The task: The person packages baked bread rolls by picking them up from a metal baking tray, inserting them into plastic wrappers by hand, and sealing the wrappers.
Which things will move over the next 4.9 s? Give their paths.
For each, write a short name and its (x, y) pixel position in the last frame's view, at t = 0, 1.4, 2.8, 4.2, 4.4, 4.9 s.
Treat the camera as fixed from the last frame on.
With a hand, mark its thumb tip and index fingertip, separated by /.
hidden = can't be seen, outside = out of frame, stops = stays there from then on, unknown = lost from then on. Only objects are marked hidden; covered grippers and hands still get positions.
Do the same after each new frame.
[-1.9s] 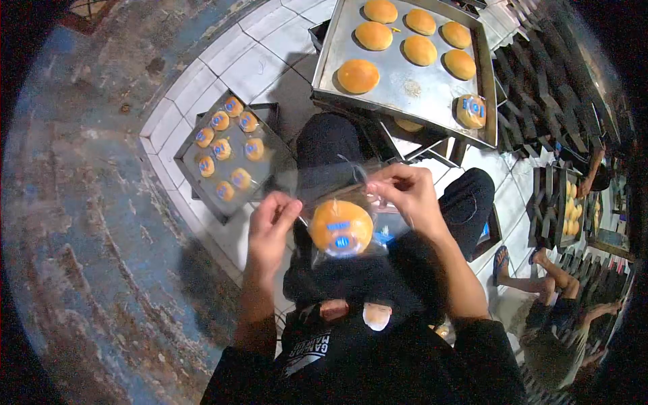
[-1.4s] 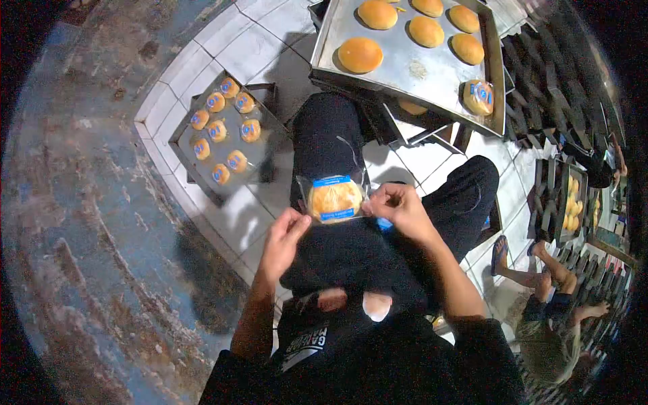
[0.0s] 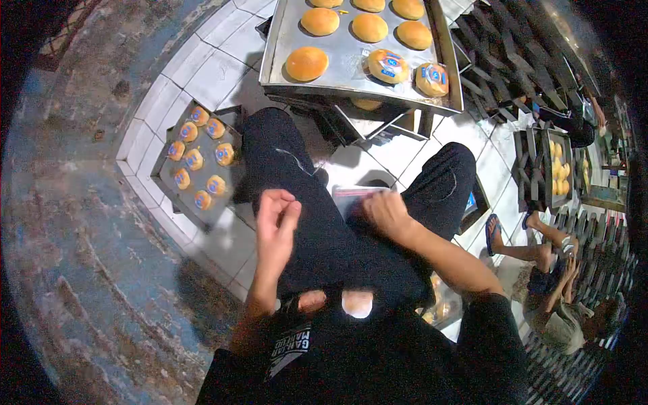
golden bread roll: (306, 64) (301, 65) (352, 174) (283, 195) (291, 193) (295, 195)
clear wrapper with blue label: hidden (266, 167) (356, 188) (283, 193) (290, 190) (295, 197)
left hand: (298, 204)/(291, 201) (241, 191)/(238, 183) (335, 197)/(316, 160) (260, 202)/(249, 183) (268, 194)/(262, 186) (265, 216)/(261, 224)
right hand: (366, 211)/(371, 207) (299, 57)/(320, 46) (384, 199)/(378, 189) (295, 189)/(297, 180) (296, 184)/(297, 174) (323, 195)/(326, 191)

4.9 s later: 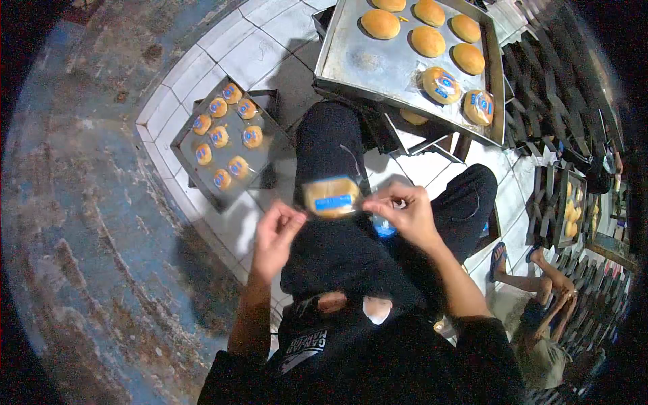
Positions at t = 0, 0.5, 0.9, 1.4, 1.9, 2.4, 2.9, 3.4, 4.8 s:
golden bread roll: (332, 197) (339, 225) (386, 74) (375, 64) stops
golden bread roll: (468, 58) (468, 58) (468, 58) (468, 58) (468, 58) (468, 58) (465, 57) (450, 135) (351, 164)
clear wrapper with blue label: (332, 199) (339, 223) (388, 74) (375, 62) stops
clear wrapper with blue label: hidden hidden hidden hidden (381, 215) (374, 179) (351, 165) (350, 161) (349, 171)
left hand: (302, 216)/(296, 222) (308, 220)/(300, 214) (314, 219)/(300, 206) (305, 213)/(293, 204) (365, 219)/(350, 186) (372, 194)/(376, 194) (330, 182)/(326, 174) (334, 181)/(335, 175) (312, 150)/(346, 129)
right hand: (367, 206)/(370, 202) (364, 223)/(355, 214) (391, 86)/(408, 70) (421, 189)/(430, 176) (395, 227)/(403, 223) (452, 168)/(478, 170) (467, 48)/(479, 60) (479, 125)/(445, 100) (360, 255)/(354, 236)

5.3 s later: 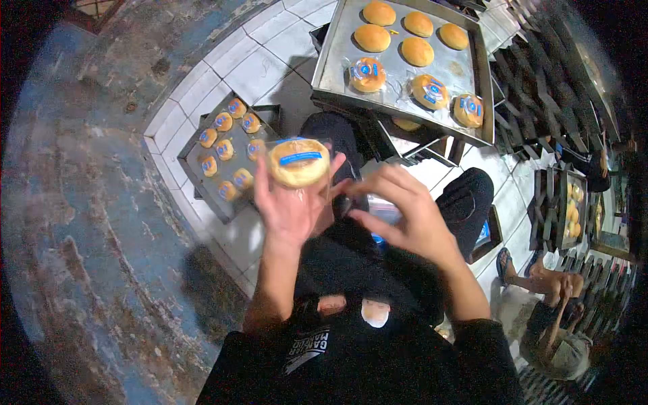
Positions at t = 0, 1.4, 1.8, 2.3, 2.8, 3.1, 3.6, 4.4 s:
golden bread roll: (299, 163) (335, 212) (328, 218) (430, 89) (455, 66) stops
clear wrapper with blue label: (301, 172) (335, 212) (329, 219) (431, 88) (454, 64) stops
clear wrapper with blue label: hidden hidden hidden hidden hidden hidden (384, 221) (357, 152)
left hand: (261, 158)/(311, 140) (308, 223)/(306, 233) (297, 222)/(300, 227) (312, 202)/(315, 198) (311, 204)/(311, 202) (323, 204)/(323, 200) (357, 221)/(355, 206) (327, 170)/(326, 166)
right hand: (355, 220)/(359, 201) (371, 205)/(368, 208) (355, 205)/(341, 200) (443, 105)/(451, 84) (442, 115)/(446, 109) (391, 230)/(395, 230) (400, 218)/(404, 214) (420, 49)/(428, 48)

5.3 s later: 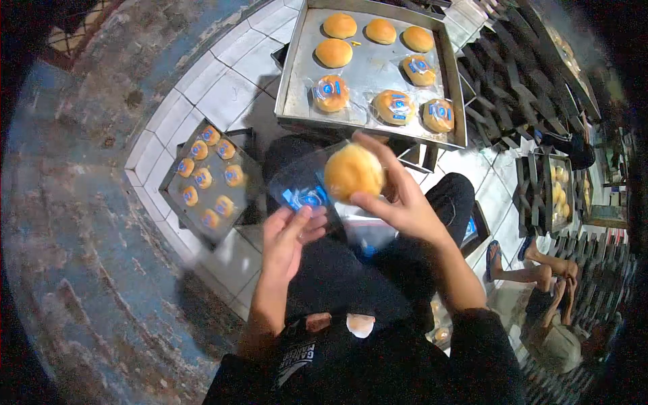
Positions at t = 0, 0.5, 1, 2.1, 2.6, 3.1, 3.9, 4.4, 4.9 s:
golden bread roll: (353, 174) (338, 259) (326, 203) (292, 220) (316, 246) (314, 238) (379, 60) stops
clear wrapper with blue label: (309, 187) (336, 263) (327, 200) (295, 217) (317, 241) (314, 239) (379, 58) stops
left hand: (307, 210)/(309, 202) (336, 287)/(348, 254) (285, 192)/(315, 174) (270, 231)/(260, 211) (274, 230)/(270, 234) (290, 255)/(286, 263) (288, 243)/(275, 234) (293, 231)/(282, 225) (342, 231)/(353, 224)
right hand: (351, 203)/(362, 137) (362, 289)/(352, 249) (339, 269)/(326, 251) (314, 222)/(314, 213) (334, 208)/(336, 205) (337, 241)/(341, 239) (390, 74)/(398, 66) (369, 248)/(372, 246) (386, 217)/(400, 211)

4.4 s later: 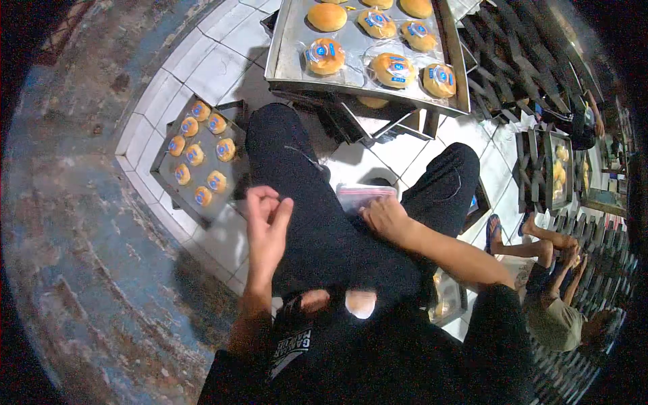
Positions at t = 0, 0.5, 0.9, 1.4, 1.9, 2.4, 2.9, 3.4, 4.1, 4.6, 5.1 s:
golden bread roll: (327, 17) (327, 17) (327, 17) (311, 14) (391, 84) (373, 181) (347, 224) (306, 153) (261, 173) (295, 185) (299, 193)
clear wrapper with blue label: hidden (350, 193) (307, 155) (290, 160) (302, 155) (342, 210) (343, 221) (307, 155) (266, 171) (298, 181) (302, 194)
left hand: (287, 200)/(275, 194) (341, 197)/(352, 190) (276, 172)/(275, 169) (251, 171)/(247, 166) (269, 170)/(269, 164) (315, 234)/(314, 184) (356, 252)/(362, 198) (259, 142)/(291, 118) (208, 184)/(251, 153) (269, 190)/(262, 183) (270, 217)/(268, 224)
right hand: (369, 217)/(372, 215) (390, 179)/(405, 173) (346, 94)/(364, 88) (297, 17)/(316, 2) (409, 63)/(379, 47) (392, 211)/(397, 143) (381, 248)/(373, 233) (326, 248)/(321, 232) (285, 204)/(280, 187) (301, 178)/(302, 168) (330, 200)/(330, 194)

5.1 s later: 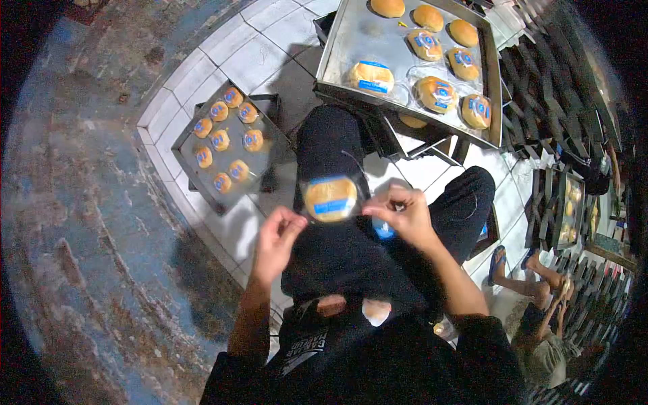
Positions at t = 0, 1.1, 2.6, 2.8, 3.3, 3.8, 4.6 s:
golden bread roll: (331, 198) (367, 28) stops
golden bread roll: (463, 32) (463, 32) (463, 32) (463, 32) (448, 60) (425, 188) (396, 174)
clear wrapper with blue label: (331, 199) (366, 26) stops
clear wrapper with blue label: hidden hidden (364, 150) (361, 153) (356, 144) (389, 222) (393, 181)
left hand: (304, 219)/(300, 225) (311, 216)/(297, 206) (338, 167)/(334, 164) (329, 173)/(326, 165) (325, 161)/(321, 155) (357, 224)/(361, 183) (339, 178)/(373, 172)
right hand: (366, 212)/(367, 205) (409, 47)/(425, 28) (453, 53)/(462, 46) (464, 28)/(476, 36) (472, 51)/(449, 34) (438, 219)/(433, 151) (402, 231)/(387, 214)

